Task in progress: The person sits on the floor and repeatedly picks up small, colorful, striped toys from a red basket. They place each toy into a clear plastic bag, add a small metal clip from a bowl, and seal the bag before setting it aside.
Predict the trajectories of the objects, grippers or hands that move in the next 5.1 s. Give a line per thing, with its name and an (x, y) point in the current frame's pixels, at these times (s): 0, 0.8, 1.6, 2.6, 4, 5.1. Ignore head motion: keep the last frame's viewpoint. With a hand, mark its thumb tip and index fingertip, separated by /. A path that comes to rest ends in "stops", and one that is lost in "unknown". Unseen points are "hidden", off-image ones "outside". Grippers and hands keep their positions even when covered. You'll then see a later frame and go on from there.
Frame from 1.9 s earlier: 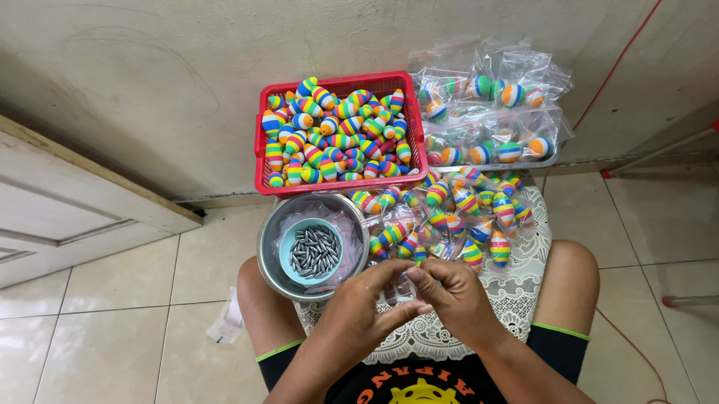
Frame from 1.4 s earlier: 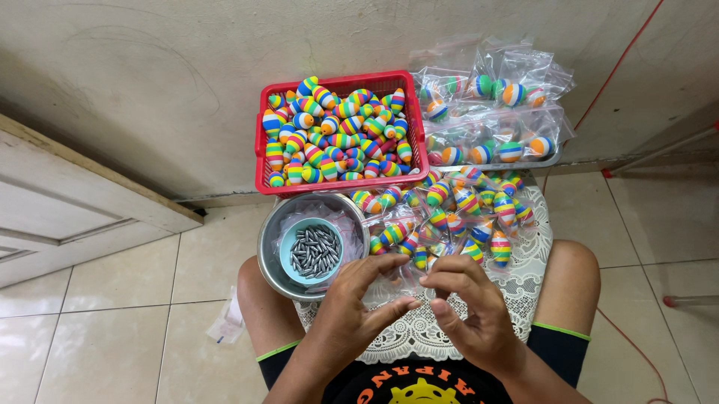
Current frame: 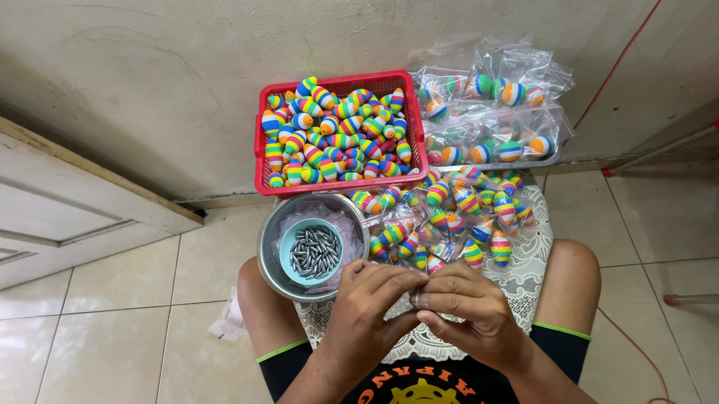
small clear zip bag: (411, 299) (403, 278) (405, 273) (420, 281) (360, 274) (366, 267)
left hand: (429, 308)/(424, 282) (382, 276)/(384, 278) (382, 278)/(384, 279) (428, 295)/(419, 266) (379, 284)/(360, 260) (388, 277)/(368, 247)
right hand: (417, 316)/(414, 304) (434, 298)/(421, 281) (430, 287)/(428, 284) (421, 301)/(415, 285) (421, 252)/(410, 246) (301, 93)/(306, 85)

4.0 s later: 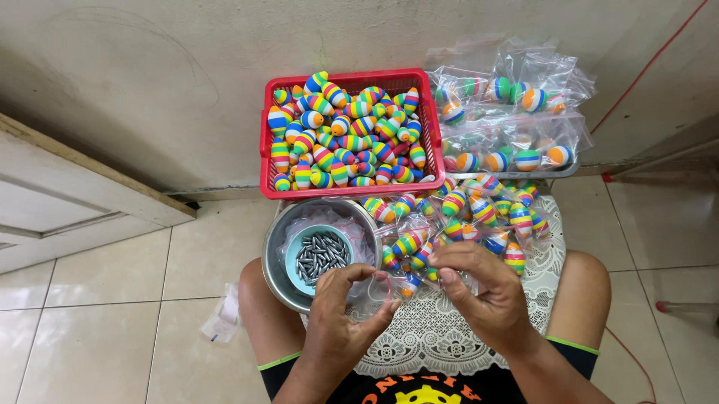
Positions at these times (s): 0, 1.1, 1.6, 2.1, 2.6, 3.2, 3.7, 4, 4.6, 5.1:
small clear zip bag: (376, 292) (382, 283) (379, 284) (379, 264) (422, 280) (432, 283) (443, 289) (430, 287) (430, 285) (429, 295)
striped toy with wide blue band: (316, 82) (310, 85) (323, 74) (443, 188) (469, 280) (460, 288) (454, 297) (439, 294) (434, 294) (435, 305)
left hand: (396, 303)/(376, 276) (405, 296)/(384, 263) (402, 294)/(385, 263) (407, 272)/(384, 236) (449, 295)/(431, 264) (457, 299)/(443, 268) (459, 296)/(456, 272) (457, 302)/(427, 246) (452, 299)/(423, 246) (452, 306)/(430, 254)
right hand: (444, 273)/(431, 265) (309, 88)/(314, 80) (325, 84)/(323, 70) (443, 202)/(445, 175) (470, 288)/(468, 258) (461, 293)/(465, 268) (448, 299)/(455, 283) (456, 287)/(453, 288) (459, 308)/(457, 300) (457, 301)/(449, 285)

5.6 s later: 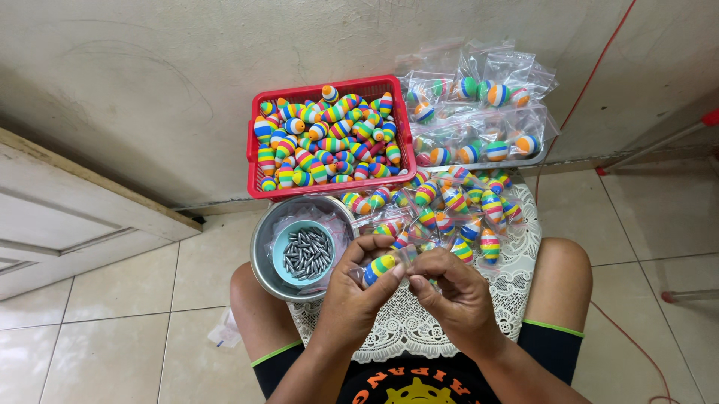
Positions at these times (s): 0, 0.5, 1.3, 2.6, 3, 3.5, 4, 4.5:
small clear zip bag: (385, 266) (393, 268) (402, 270) (397, 267) (404, 272) stops
striped toy with wide blue band: (380, 268) (391, 270) (395, 279) stops
left hand: (402, 269)/(392, 243) (406, 278)/(399, 263) (397, 261)/(397, 264) (387, 258)/(387, 258) (395, 263)/(394, 266) (409, 270)/(403, 271) stops

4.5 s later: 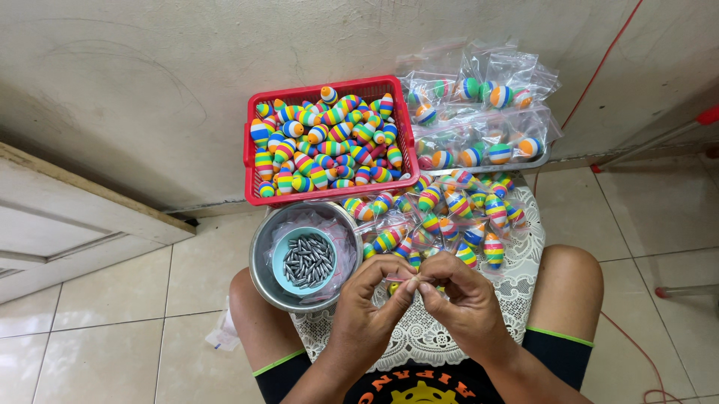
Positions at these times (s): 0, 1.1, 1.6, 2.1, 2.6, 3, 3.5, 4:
small clear zip bag: (407, 284) (415, 279) (416, 283) (417, 289) (419, 289) (420, 292) (423, 295) (428, 287)
striped toy with wide blue band: (399, 292) (415, 285) (414, 291) (411, 293) (414, 297) (415, 300) (418, 299) (413, 289)
right hand: (420, 286)/(417, 285) (425, 278)/(423, 280) (423, 282)/(428, 288) (428, 291)/(440, 296) (426, 293)/(441, 300) (420, 297)/(427, 302) (434, 299)/(447, 308) (438, 300)/(467, 303)

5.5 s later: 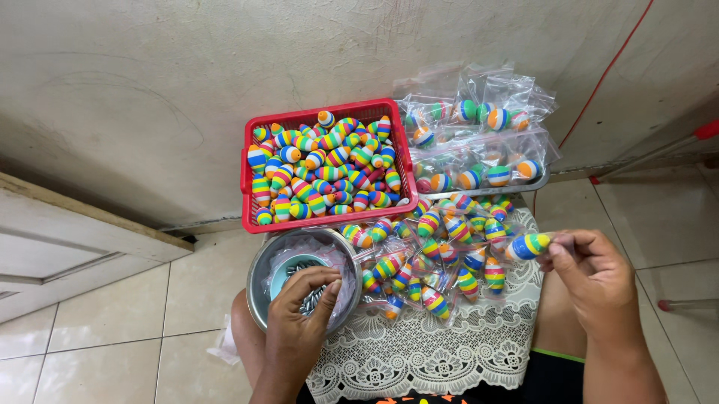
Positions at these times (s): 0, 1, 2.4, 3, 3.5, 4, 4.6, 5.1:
small clear zip bag: (530, 246) (430, 257) (432, 285) stops
striped toy with wide blue band: (528, 247) (430, 259) (432, 285) stops
left hand: (337, 285)/(340, 282) (348, 301)/(350, 296) (319, 284)/(316, 277) (304, 270)/(303, 267) (284, 204)/(279, 200) (275, 141)/(293, 128) (284, 139)/(287, 128) (277, 166)/(268, 139)
right hand: (555, 250)/(557, 246) (437, 250)/(434, 242) (430, 314)/(428, 300) stops

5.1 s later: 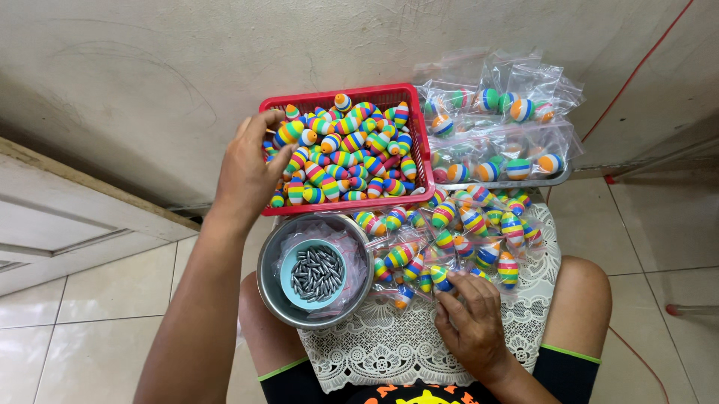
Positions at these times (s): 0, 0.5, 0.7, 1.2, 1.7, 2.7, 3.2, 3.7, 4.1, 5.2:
rainbow striped toy: (289, 132) (409, 312) (419, 331) (451, 331) (437, 346) (435, 344) (437, 337) (440, 329) (446, 344) (465, 278)
small clear zip bag: hidden hidden hidden hidden hidden (351, 254) (356, 249) (385, 273) (399, 278) (409, 256)
left hand: (293, 147)/(285, 119) (410, 322)/(411, 300) (414, 338)/(411, 324) (357, 282)/(356, 274) (358, 266)/(353, 265) (343, 265)/(345, 264) (354, 262)/(359, 253) (377, 273)/(385, 267) (397, 287)/(401, 263) (397, 270)/(378, 233)
right hand: (438, 306)/(438, 292) (406, 333)/(417, 302) (414, 346)/(404, 312) (432, 327)/(425, 312) (419, 338)/(412, 338) (420, 337)/(414, 338) (418, 334)/(411, 332) (423, 331)/(412, 326) (423, 334)/(413, 323) (434, 276)/(433, 262)

